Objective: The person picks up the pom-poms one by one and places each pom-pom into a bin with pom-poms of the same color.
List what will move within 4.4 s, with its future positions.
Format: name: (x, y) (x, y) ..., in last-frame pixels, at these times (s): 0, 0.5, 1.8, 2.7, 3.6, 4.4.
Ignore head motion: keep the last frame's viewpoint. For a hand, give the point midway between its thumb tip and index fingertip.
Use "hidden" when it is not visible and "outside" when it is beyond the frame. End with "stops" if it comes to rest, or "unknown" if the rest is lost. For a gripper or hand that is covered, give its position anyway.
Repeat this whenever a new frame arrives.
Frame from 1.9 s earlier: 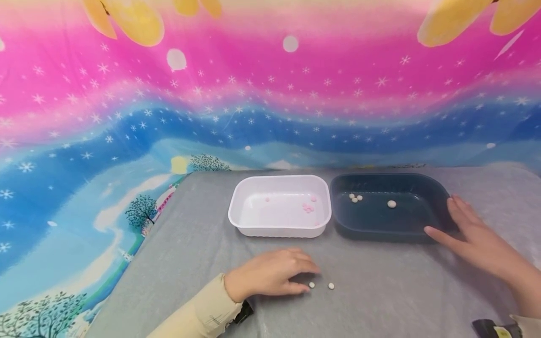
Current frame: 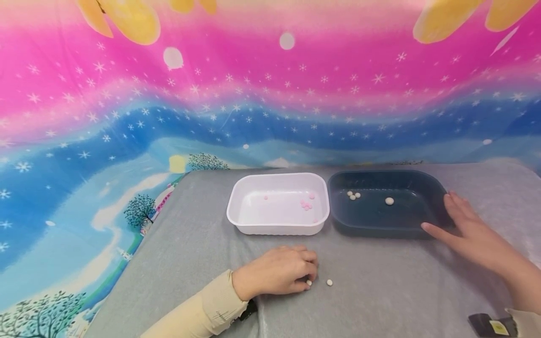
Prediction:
small white pom-pom: (309, 283) (309, 282) (306, 274) (310, 262) (325, 255) (336, 238)
left hand: (312, 287) (312, 287) (309, 277) (313, 265) (328, 257) (339, 239)

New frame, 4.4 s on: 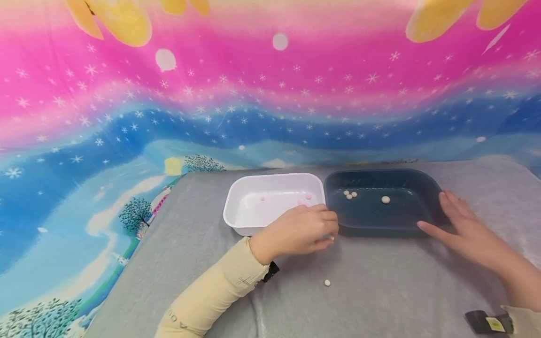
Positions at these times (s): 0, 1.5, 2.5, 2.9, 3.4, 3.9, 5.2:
small white pom-pom: (332, 238) (341, 204) hidden hidden hidden hidden hidden
left hand: (336, 239) (346, 206) (342, 197) (338, 199) (336, 208) (337, 220) (338, 249)

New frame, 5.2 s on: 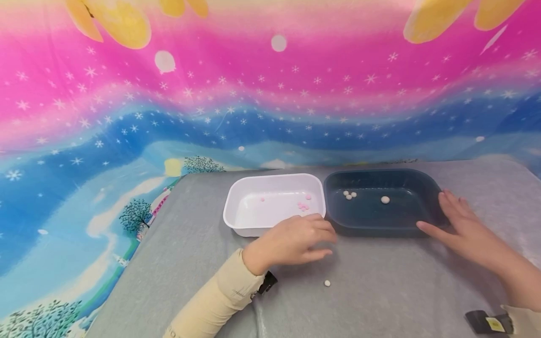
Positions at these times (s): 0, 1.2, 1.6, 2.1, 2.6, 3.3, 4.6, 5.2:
small white pom-pom: (327, 284) (327, 284) (327, 284) (327, 282) (327, 282) (326, 279) (319, 264) (328, 253)
left hand: (338, 249) (336, 279) (330, 283) (327, 286) (326, 284) (325, 281) (320, 265) (329, 255)

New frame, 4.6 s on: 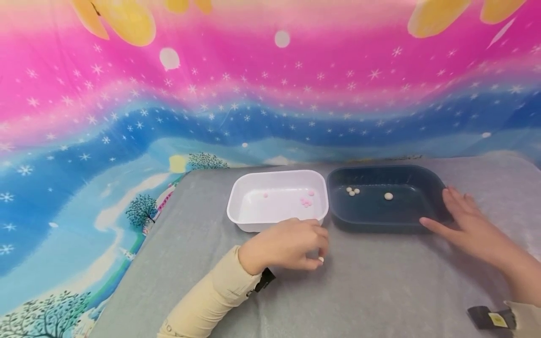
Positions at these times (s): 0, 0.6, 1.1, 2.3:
small white pom-pom: (321, 259) (330, 248) (334, 236) hidden
left hand: (322, 261) (331, 251) (338, 239) unknown

